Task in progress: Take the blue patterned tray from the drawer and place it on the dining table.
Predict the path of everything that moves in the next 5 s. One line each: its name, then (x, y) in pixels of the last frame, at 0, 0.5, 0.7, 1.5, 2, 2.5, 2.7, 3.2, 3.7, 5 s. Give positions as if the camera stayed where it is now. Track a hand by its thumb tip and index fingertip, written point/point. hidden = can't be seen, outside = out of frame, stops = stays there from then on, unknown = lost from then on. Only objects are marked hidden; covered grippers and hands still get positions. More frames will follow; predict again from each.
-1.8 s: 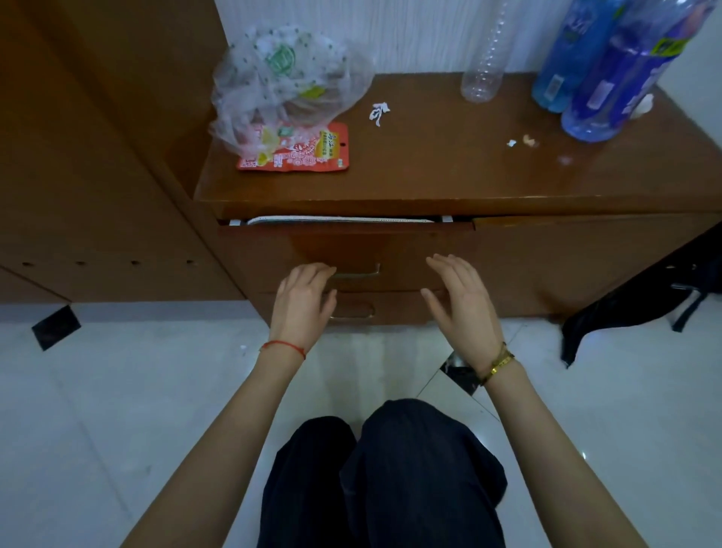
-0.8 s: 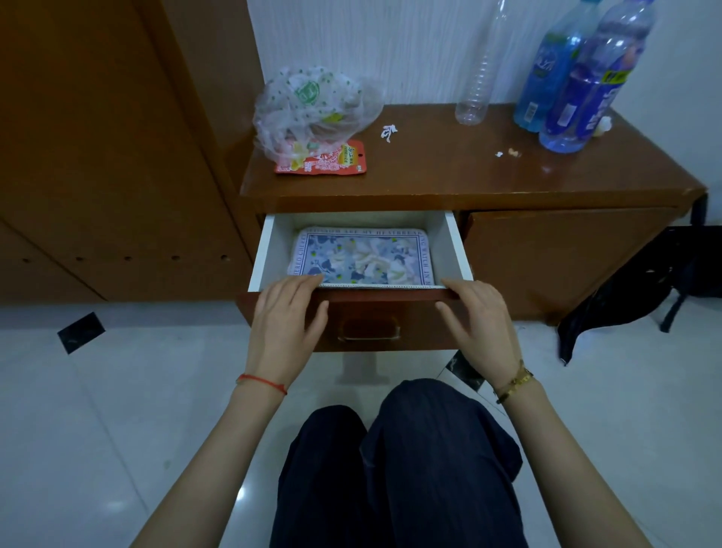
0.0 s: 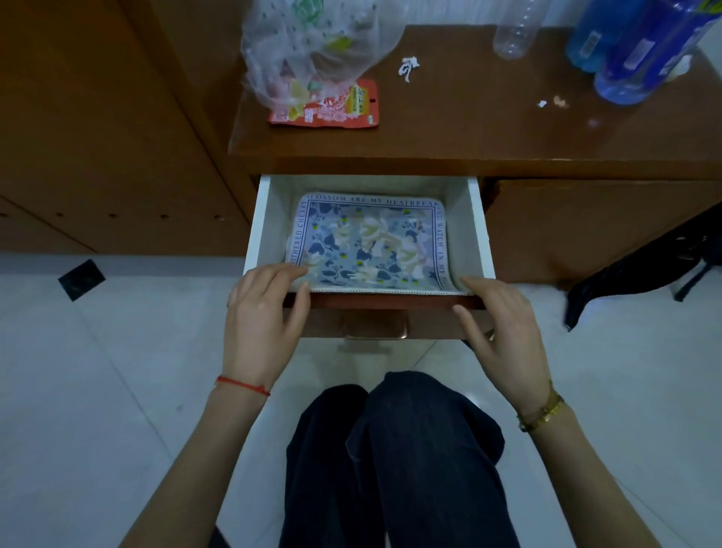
wooden drawer with white interior: (370, 307) (383, 291) (382, 291) (291, 247) stops
blue patterned tray: (369, 243) (369, 243) (369, 243) (370, 227) (370, 226) (377, 216) (385, 219) (385, 264) (391, 254) hidden
left hand: (301, 284)/(305, 271) (294, 243)/(287, 234) (294, 240)/(283, 239) (299, 260)/(293, 257) (298, 265)/(294, 259) (296, 266)/(288, 263) (291, 273)/(275, 265) (297, 347)/(262, 321) (297, 360)/(271, 300) unknown
right hand: (459, 308)/(463, 280) (480, 250)/(483, 232) (470, 236)/(470, 229) (435, 264)/(449, 276) (433, 261)/(447, 274) (459, 283)/(466, 263) (472, 293)/(480, 267) (508, 339)/(510, 317) (513, 326)/(519, 263) unknown

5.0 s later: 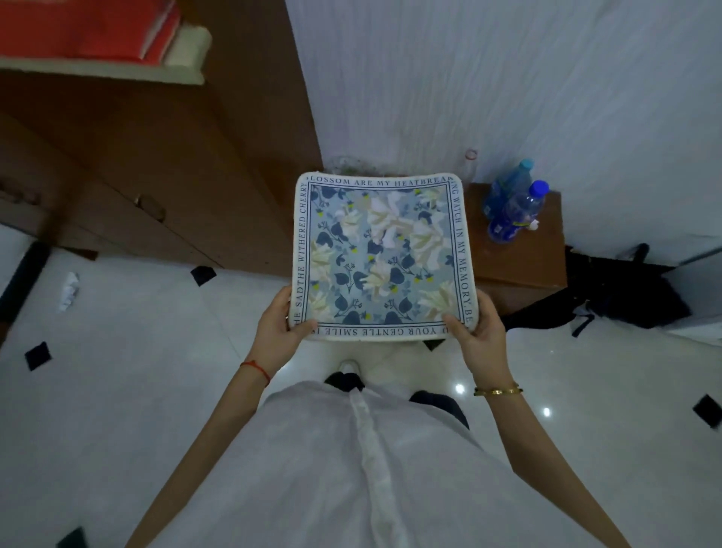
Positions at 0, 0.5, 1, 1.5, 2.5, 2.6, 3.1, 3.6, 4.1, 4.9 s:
blue patterned tray: (381, 256) (390, 357) outside outside hidden hidden hidden hidden hidden hidden
left hand: (315, 324)/(308, 287) (383, 475)/(354, 450) outside outside unknown
right hand: (445, 317)/(459, 288) (487, 368)/(484, 335) outside outside unknown

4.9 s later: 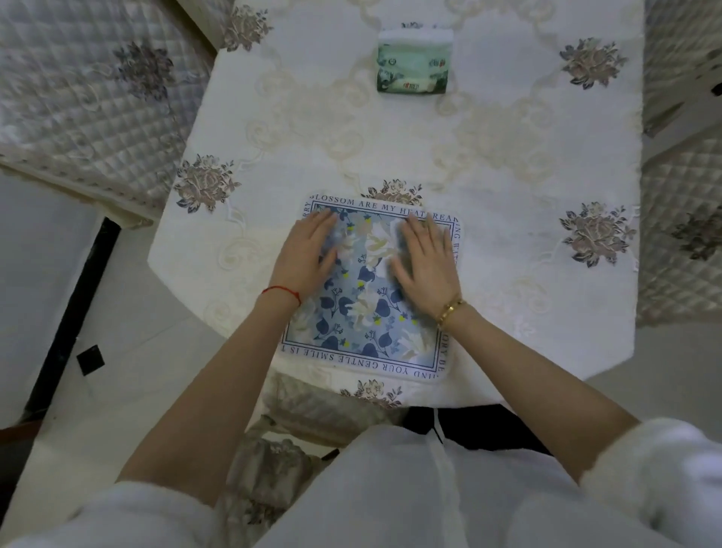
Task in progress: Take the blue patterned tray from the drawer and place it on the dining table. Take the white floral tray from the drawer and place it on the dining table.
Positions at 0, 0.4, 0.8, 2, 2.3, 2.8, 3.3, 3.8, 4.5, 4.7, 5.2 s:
left hand: (332, 246)/(332, 215) (354, 234)/(354, 201) (334, 244)/(323, 206) (325, 338)/(312, 296) (317, 354)/(305, 310) (324, 363)/(310, 316) (347, 280)/(346, 239) (346, 247)/(325, 205) (330, 322)/(311, 280) (312, 334)/(291, 291) (406, 361)/(403, 333)
right hand: (392, 255)/(405, 221) (384, 244)/(402, 208) (421, 255)/(448, 219) (400, 353)/(417, 306) (417, 366)/(430, 319) (418, 369)/(422, 328) (380, 285)/(393, 242) (401, 259)/(430, 216) (392, 333)/(412, 285) (420, 344)/(441, 297) (560, 394)/(560, 361)

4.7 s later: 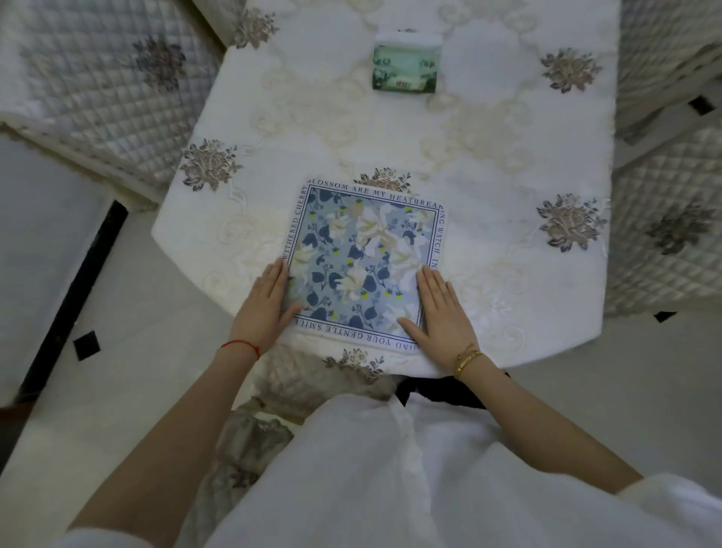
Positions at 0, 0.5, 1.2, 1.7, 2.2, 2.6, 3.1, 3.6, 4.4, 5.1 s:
left hand: (302, 303)/(284, 263) (386, 321)/(384, 297) outside outside outside outside outside outside outside outside
right hand: (402, 315)/(423, 273) (526, 355)/(529, 328) outside outside outside outside outside outside outside outside

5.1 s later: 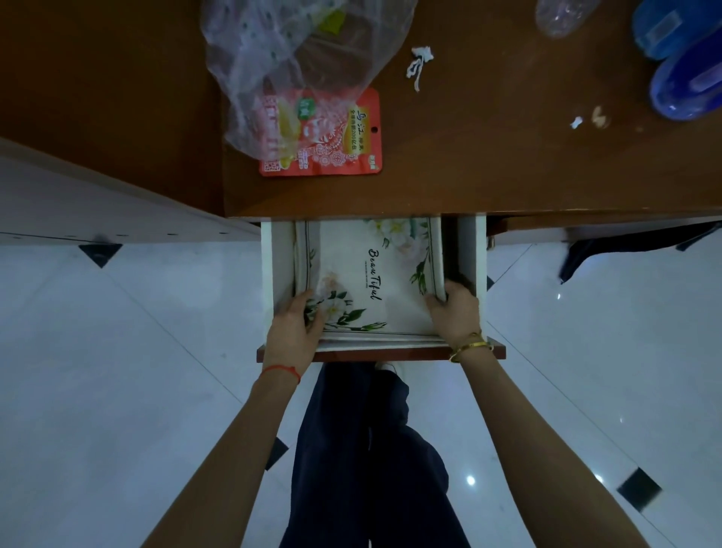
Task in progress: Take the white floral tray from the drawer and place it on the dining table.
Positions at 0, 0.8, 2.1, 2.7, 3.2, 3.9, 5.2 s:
white floral tray: (371, 276) (377, 351) outside hidden hidden hidden hidden
left hand: (321, 311)/(311, 289) (306, 391)/(290, 362) outside unknown
right hand: (430, 297)/(433, 296) (458, 368)/(451, 344) outside unknown

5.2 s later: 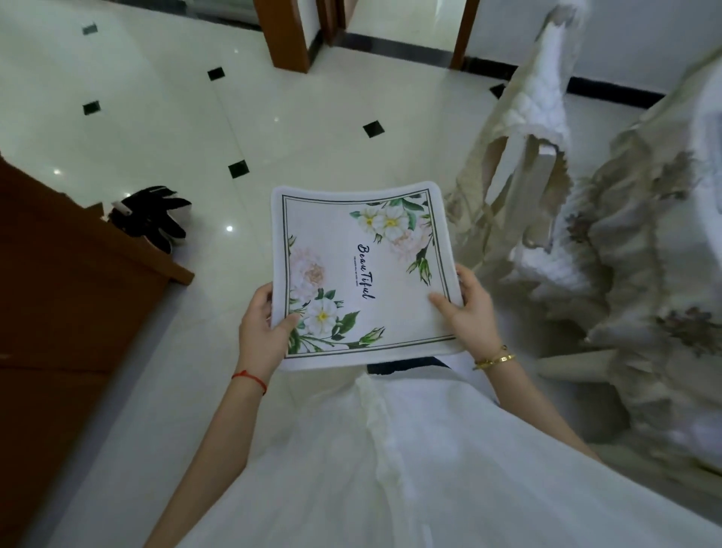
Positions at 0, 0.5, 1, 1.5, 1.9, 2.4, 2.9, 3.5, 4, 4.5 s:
white floral tray: (363, 275) (381, 97) outside outside outside outside outside outside outside outside
left hand: (298, 316)/(287, 287) (324, 126)/(316, 102) outside outside outside outside outside outside outside outside
right hand: (432, 295)/(442, 268) (435, 116)/(446, 97) (454, 2)/outside outside outside outside outside outside outside outside

